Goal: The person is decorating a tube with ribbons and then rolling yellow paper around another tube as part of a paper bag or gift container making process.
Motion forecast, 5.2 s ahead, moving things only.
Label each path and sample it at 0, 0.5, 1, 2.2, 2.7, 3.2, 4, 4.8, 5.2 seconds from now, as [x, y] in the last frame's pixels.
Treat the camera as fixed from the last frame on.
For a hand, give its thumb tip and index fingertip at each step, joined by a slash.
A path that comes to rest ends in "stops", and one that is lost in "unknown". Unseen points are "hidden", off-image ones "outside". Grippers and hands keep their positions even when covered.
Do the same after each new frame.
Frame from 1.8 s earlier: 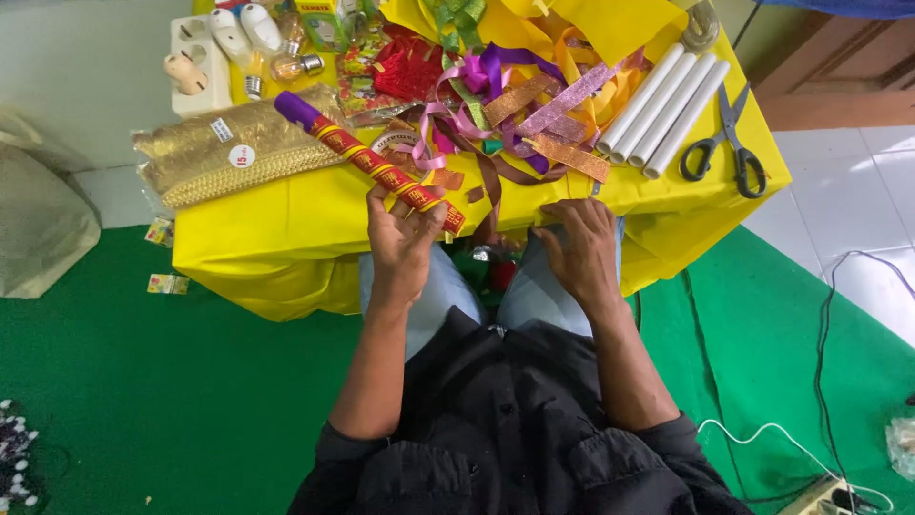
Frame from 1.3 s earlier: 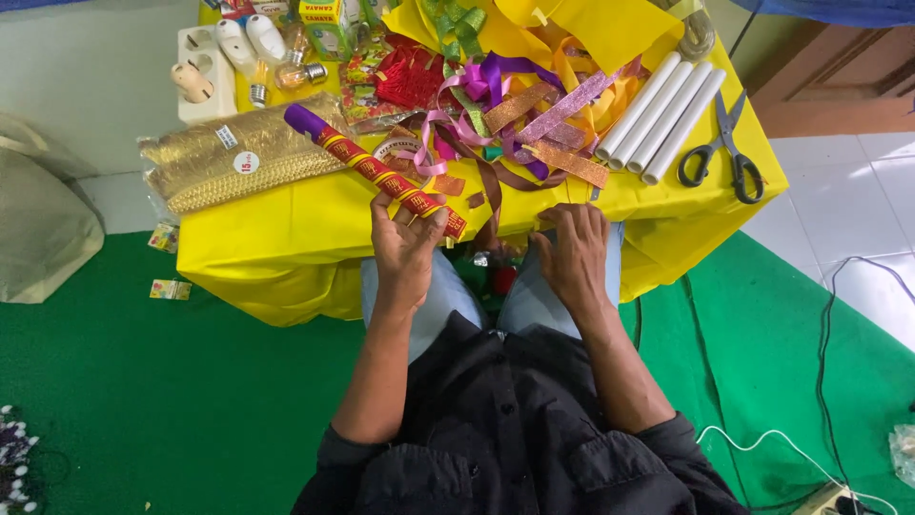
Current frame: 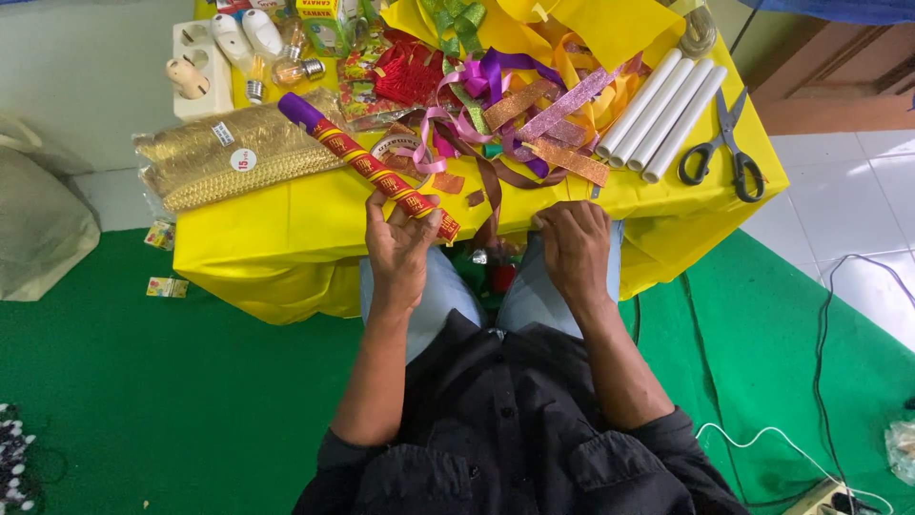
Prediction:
red tube with yellow spiral and purple tip: [367, 166] [342, 153] [374, 132] [399, 132] [384, 135] [378, 143] [374, 147] [367, 152] [366, 152]
left hand: [439, 216]/[395, 181] [415, 204]/[371, 166] [437, 207]/[391, 151] [453, 220]/[411, 157] [451, 212]/[397, 157] [457, 219]/[396, 160] [462, 218]/[395, 161] [450, 220]/[390, 160] [450, 216]/[390, 159]
right hand: [542, 220]/[543, 212] [528, 211]/[525, 206] [484, 206]/[478, 197] [464, 222]/[461, 210] [472, 210]/[468, 199] [466, 208]/[470, 199] stops

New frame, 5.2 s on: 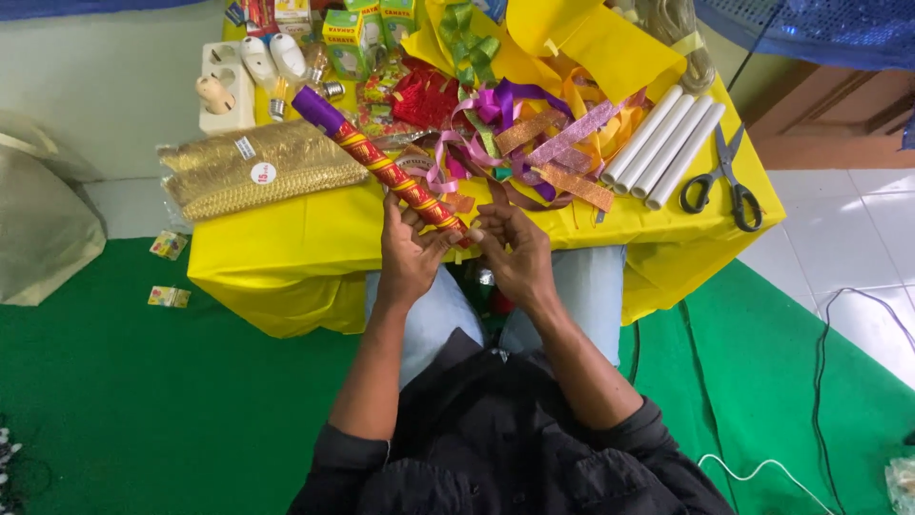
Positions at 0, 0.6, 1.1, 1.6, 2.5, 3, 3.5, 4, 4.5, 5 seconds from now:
red tube with yellow spiral and purple tip: [383, 167] [319, 135] [321, 140] [326, 143] [329, 142] [331, 140] stops
purple satin ribbon: [520, 92] [520, 92] [520, 92] [520, 92] [520, 92] [509, 89] [541, 64] [572, 58] [603, 42] [577, 38]
left hand: [462, 232]/[406, 175] [405, 182]/[343, 140] [399, 182]/[342, 146] [404, 185]/[351, 149] [406, 187]/[350, 148] [402, 186]/[357, 149] stops
right hand: [474, 230]/[480, 209] [575, 164]/[573, 154] [487, 190]/[485, 181] [462, 198]/[462, 199] [502, 166]/[497, 162] [513, 120]/[500, 121] [551, 72]/[546, 44] [595, 55]/[596, 19] [629, 44]/outside unknown

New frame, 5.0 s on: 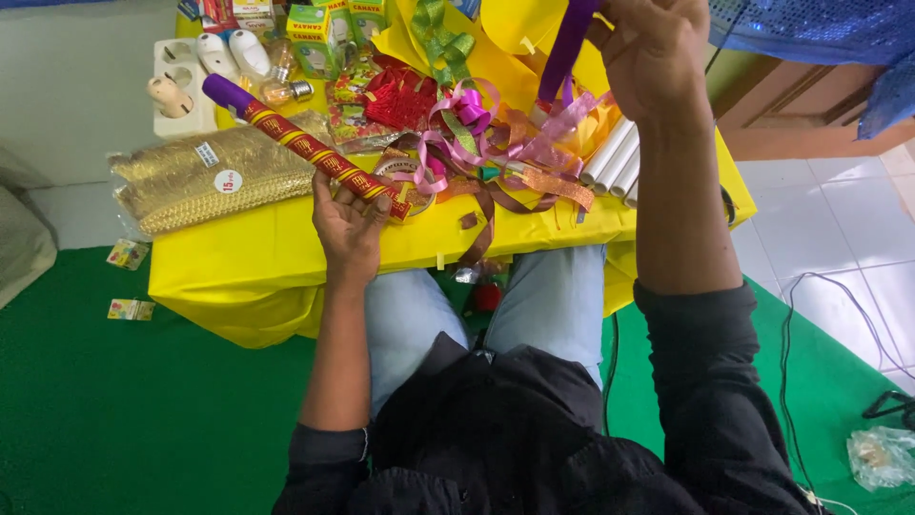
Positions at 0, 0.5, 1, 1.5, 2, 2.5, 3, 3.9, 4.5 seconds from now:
red tube with yellow spiral and purple tip: [306, 147] [308, 145] [319, 143] [320, 145] [317, 146] [322, 145] [320, 146] [350, 117] [366, 142]
purple satin ribbon: [555, 43] [525, 39] [450, 99] [440, 138] [403, 141] [438, 131] [434, 133] [456, 155] [483, 172]
left hand: [386, 198]/[335, 157] [385, 197]/[336, 155] [397, 205]/[350, 156] [401, 204]/[353, 152] [401, 212]/[349, 155] [398, 211]/[352, 154] [398, 210]/[351, 153] [400, 171]/[370, 120] [440, 208]/[394, 150]

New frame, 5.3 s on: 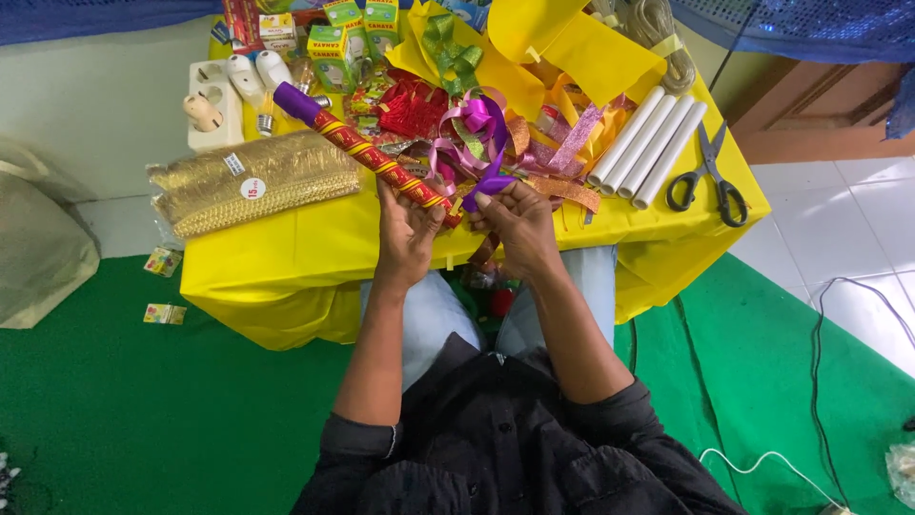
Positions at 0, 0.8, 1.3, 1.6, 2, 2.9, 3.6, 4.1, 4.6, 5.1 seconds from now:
left hand: [444, 211]/[385, 157] [451, 213]/[378, 159] [445, 209]/[380, 160] [447, 212]/[379, 161] [452, 215]/[379, 159] [453, 217]/[392, 157] [452, 215]/[448, 193] [460, 222]/[465, 205] [452, 215]/[461, 210] [457, 218]/[462, 212]
right hand: [479, 196]/[482, 191] [472, 203]/[476, 202] [474, 202]/[475, 203] [475, 200]/[476, 202] [475, 201]/[476, 203] [473, 207]/[474, 207] stops

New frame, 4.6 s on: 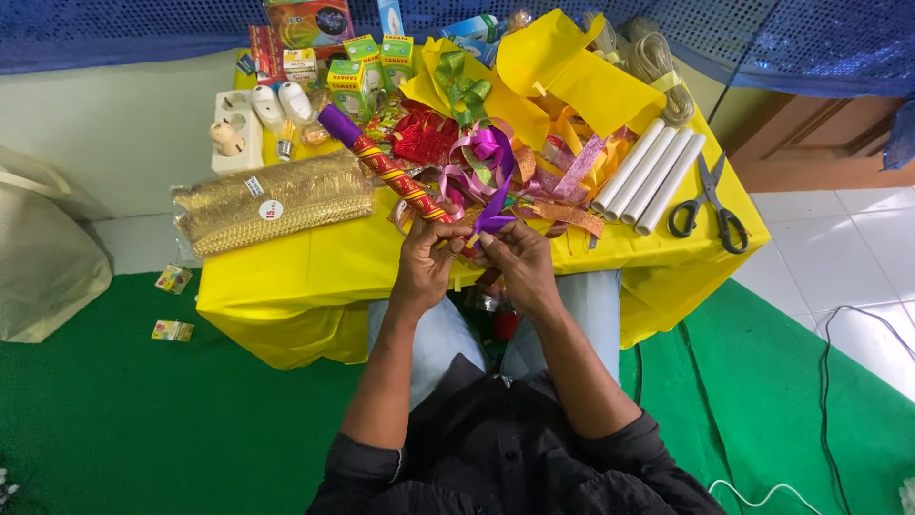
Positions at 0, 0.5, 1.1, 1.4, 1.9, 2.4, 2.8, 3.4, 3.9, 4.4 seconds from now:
red tube with yellow spiral and purple tip: [395, 176] [393, 179] [395, 177] [394, 177] [390, 178] [388, 181] [383, 184] [364, 149] [359, 153] [365, 165]
purple satin ribbon: [499, 197] [498, 199] [498, 198] [498, 198] [497, 198] [496, 201] [494, 204] [475, 189] [500, 176] [504, 178]
left hand: [462, 238]/[471, 233] [467, 241]/[472, 235] [472, 250]/[471, 241] [473, 251]/[470, 240] [467, 251]/[463, 241] [465, 249]/[458, 243] [454, 239]/[446, 235] [448, 211]/[440, 209] [458, 213]/[451, 209] [454, 218]/[453, 215]
right hand: [484, 237]/[483, 235] [489, 235]/[484, 235] [479, 239]/[482, 238] [476, 238]/[480, 239] [471, 236]/[478, 239] [481, 230]/[480, 237] [486, 237]/[484, 236] [486, 196]/[476, 170] [461, 229]/[468, 201] [458, 232]/[461, 210]

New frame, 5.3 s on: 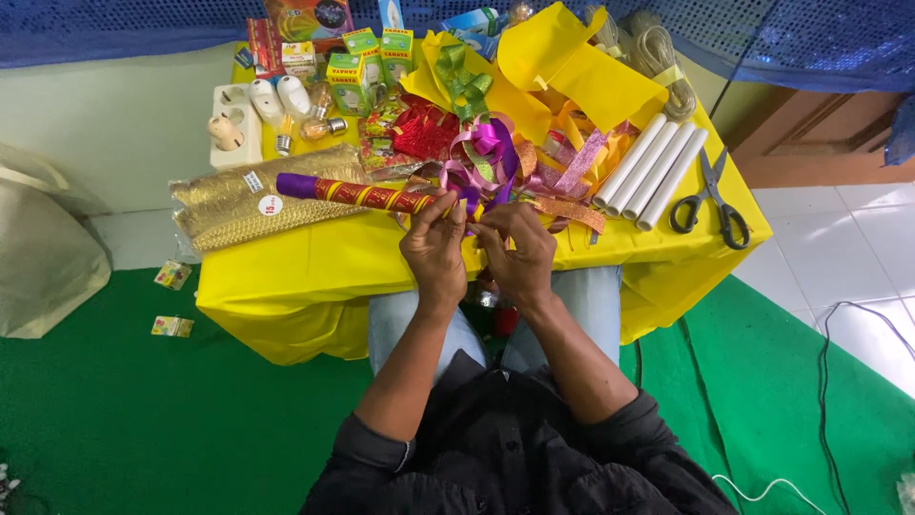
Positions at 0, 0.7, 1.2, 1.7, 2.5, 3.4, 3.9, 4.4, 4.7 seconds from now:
red tube with yellow spiral and purple tip: [377, 199] [384, 216] [382, 223] [389, 220] [398, 217] [409, 212] [423, 199] [427, 196] [420, 192]
purple satin ribbon: [505, 183] [503, 187] [502, 188] [503, 189] [503, 187] [485, 216] [484, 204] [490, 212] [487, 205]
left hand: [462, 214]/[458, 197] [474, 221]/[461, 194] [472, 223]/[461, 200] [483, 233]/[464, 198] [488, 220]/[495, 204] [481, 199]/[487, 177] [467, 187]/[473, 162] [467, 192]/[475, 168] [459, 179]/[471, 158]
right hand: [475, 221]/[479, 220] [488, 213]/[490, 216] [486, 215]/[489, 216] [495, 211]/[498, 217] [492, 209]/[497, 216] [498, 204]/[509, 184] [478, 191]/[488, 157] [489, 180]/[484, 173] [495, 180]/[490, 182]

